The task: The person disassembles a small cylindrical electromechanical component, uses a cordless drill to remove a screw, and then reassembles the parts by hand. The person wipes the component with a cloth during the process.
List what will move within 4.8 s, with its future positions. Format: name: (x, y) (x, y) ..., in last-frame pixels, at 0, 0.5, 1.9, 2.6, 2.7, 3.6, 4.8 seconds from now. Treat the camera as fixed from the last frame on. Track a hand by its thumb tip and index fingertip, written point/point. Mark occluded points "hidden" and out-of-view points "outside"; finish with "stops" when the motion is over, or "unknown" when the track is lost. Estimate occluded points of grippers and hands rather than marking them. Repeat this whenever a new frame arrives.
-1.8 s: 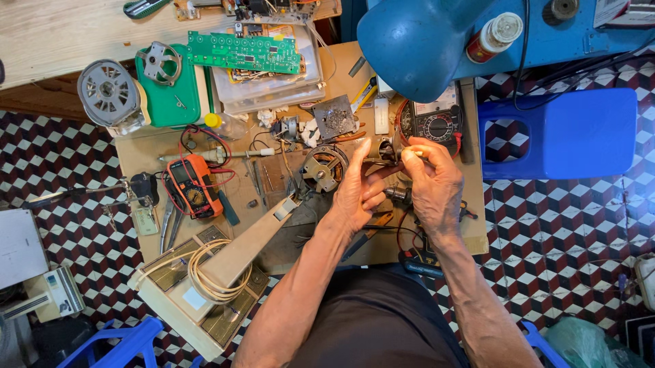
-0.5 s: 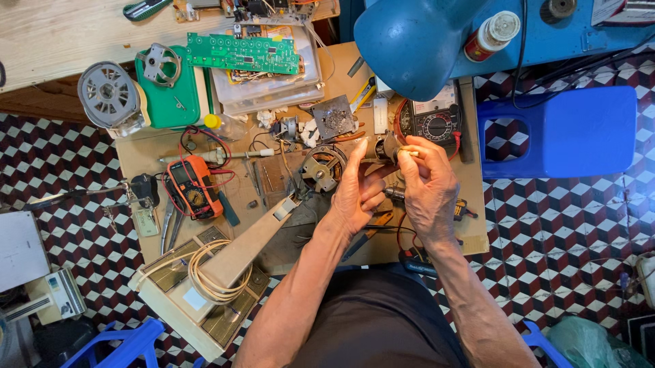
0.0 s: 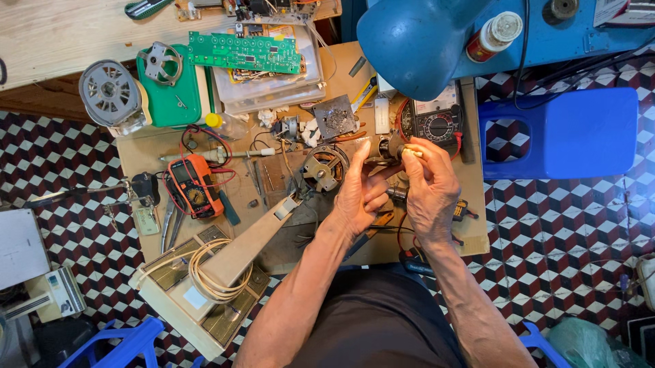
right hand: (408, 155)/(408, 146) (411, 154)/(410, 145) (408, 155)/(405, 145) (421, 158)/(417, 145) (418, 159)/(415, 147) (408, 154)/(410, 144) (408, 159)/(404, 155)

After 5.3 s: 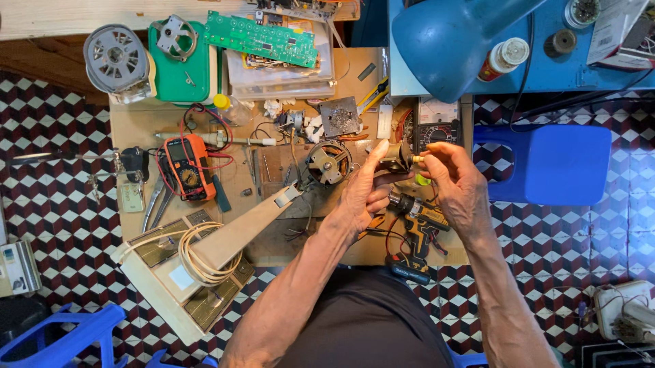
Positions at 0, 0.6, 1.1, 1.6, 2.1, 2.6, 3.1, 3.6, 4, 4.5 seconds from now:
small metal gearbox housing: (392, 159) (390, 164) (395, 164) (394, 171) (386, 178) (380, 180) (376, 177) (375, 180) (371, 184) (365, 185)
black round cover with shaft: (406, 157) (404, 161) (409, 160) (407, 167) (399, 174) (389, 171) (387, 171) (385, 173) (380, 178) (375, 181)
left hand: (381, 144)/(399, 161) (377, 151)/(397, 165) (382, 154)/(396, 165) (381, 161)/(398, 172) (374, 173)/(391, 183) (365, 174)/(382, 182) (364, 171)/(377, 180) (362, 176)/(370, 184) (360, 180)/(363, 188) (354, 182)/(361, 187)
right hand: (431, 158)/(428, 149) (416, 166)/(417, 163) (420, 167)/(419, 167) (419, 175)/(416, 173) (407, 177)/(405, 172) (401, 173)/(399, 168) (400, 174)/(397, 167) (398, 175)/(394, 169) (391, 178)/(386, 173) (386, 180)/(381, 175)

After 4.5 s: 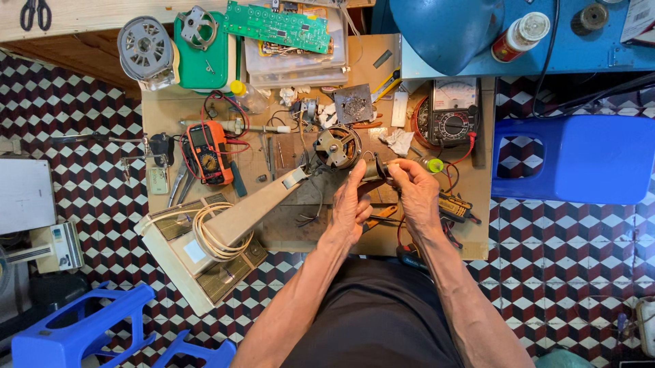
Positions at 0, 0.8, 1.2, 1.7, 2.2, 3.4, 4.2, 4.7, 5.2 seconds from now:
small metal gearbox housing: (370, 172) (369, 172) (367, 173) (367, 173) (370, 171) (393, 175) (378, 188) (380, 189) (387, 178)
black round cover with shaft: (382, 169) (379, 169) (378, 171) (377, 170) (383, 167) (405, 172) (385, 177) (388, 174) (392, 167)
left hand: (359, 167)/(367, 174) (356, 169)/(364, 177) (353, 168)/(363, 179) (355, 168)/(369, 174) (347, 171)/(371, 177) (362, 182)/(358, 172) (367, 181)/(378, 177) (374, 177)/(385, 169) (380, 174)/(387, 163)
right hand: (393, 168)/(389, 163) (391, 167)/(386, 164) (390, 169)/(385, 166) (390, 167)/(386, 165) (393, 164)/(390, 164) (411, 177)/(409, 176) (398, 174)/(394, 171) (400, 165)/(390, 164) (403, 162)/(395, 159)

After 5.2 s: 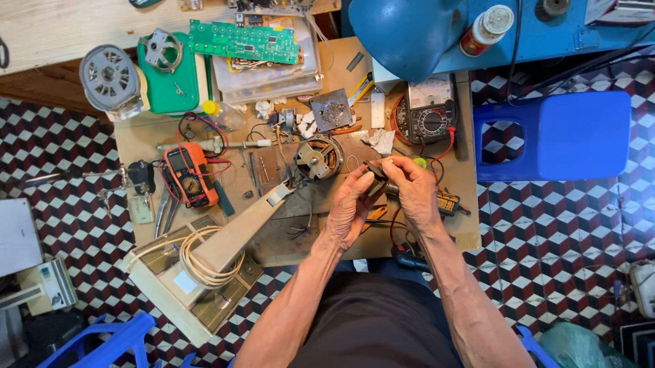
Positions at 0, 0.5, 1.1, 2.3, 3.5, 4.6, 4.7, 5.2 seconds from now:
small metal gearbox housing: (374, 182) (371, 176) (369, 179) (363, 184) (355, 192) (342, 193) stops
black round cover with shaft: (377, 171) (375, 168) (374, 170) (374, 175) (391, 166) (401, 174) (401, 175) (396, 178)
left hand: (366, 179)/(372, 166) (363, 171)/(372, 161) (359, 171)/(370, 161) (353, 181)/(361, 175) (343, 192)/(353, 180) (332, 196)/(342, 186) (332, 195)/(342, 186) (339, 198)/(344, 186)
right hand: (387, 165)/(379, 162) (384, 158)/(378, 156) (383, 158)/(375, 156) (382, 161)/(374, 162) (397, 168)/(389, 166) (402, 173)/(390, 174) stops

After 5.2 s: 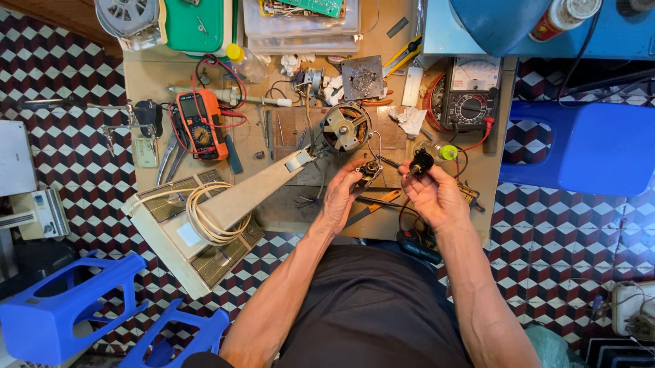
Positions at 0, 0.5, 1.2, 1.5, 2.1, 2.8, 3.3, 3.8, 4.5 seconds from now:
black round cover with shaft: (422, 163) (424, 170) (425, 170) (426, 168) (418, 175) (405, 176) (378, 181) (353, 183) (347, 182)
left hand: (358, 175)/(364, 162) (370, 170)/(369, 158) (359, 166)/(356, 156) (351, 183)/(346, 172) (410, 207)/(409, 166) (395, 179)/(404, 178) (371, 186)/(381, 183) (348, 190)/(356, 184) (342, 187)/(349, 184)
right hand: (429, 162)/(416, 160) (432, 170)/(421, 167) (433, 170)/(421, 168) (431, 170)/(419, 167) (426, 175)/(410, 170) (414, 179)/(403, 178) (403, 177)/(393, 186) (379, 166)/(377, 157) (376, 162)/(373, 158)

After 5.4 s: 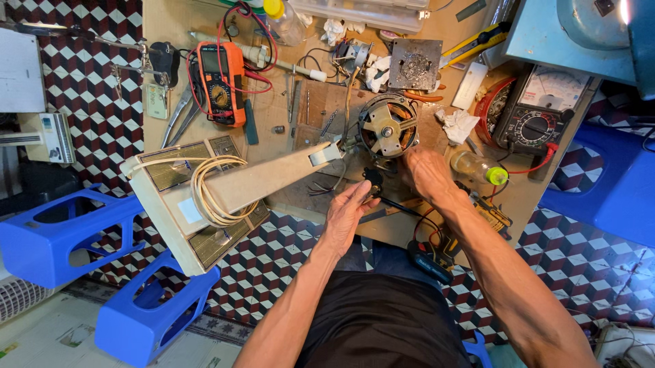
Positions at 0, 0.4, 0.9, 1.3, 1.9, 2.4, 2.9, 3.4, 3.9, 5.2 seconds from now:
black round cover with shaft: (374, 180) (420, 169) (489, 108) (498, 105) (503, 105) (502, 107) (516, 111) (516, 118) (512, 126) (499, 139)
left hand: (366, 186)/(376, 184) (409, 177)/(420, 174) (475, 115)/(489, 111) (484, 112)/(499, 110) (485, 112)/(501, 110) (484, 116)/(495, 114) (496, 119)/(507, 121) (497, 119)/(504, 131) (492, 132)/(501, 142) (515, 170)/(496, 151)
right hand: (409, 171)/(410, 157) (470, 157)/(464, 153) (525, 124)/(522, 116) (525, 124)/(527, 117) (523, 126)/(526, 118) (511, 138)/(525, 120) (514, 136)/(539, 119) (518, 138)/(540, 128) (519, 143)/(539, 135) (501, 157)/(526, 151)

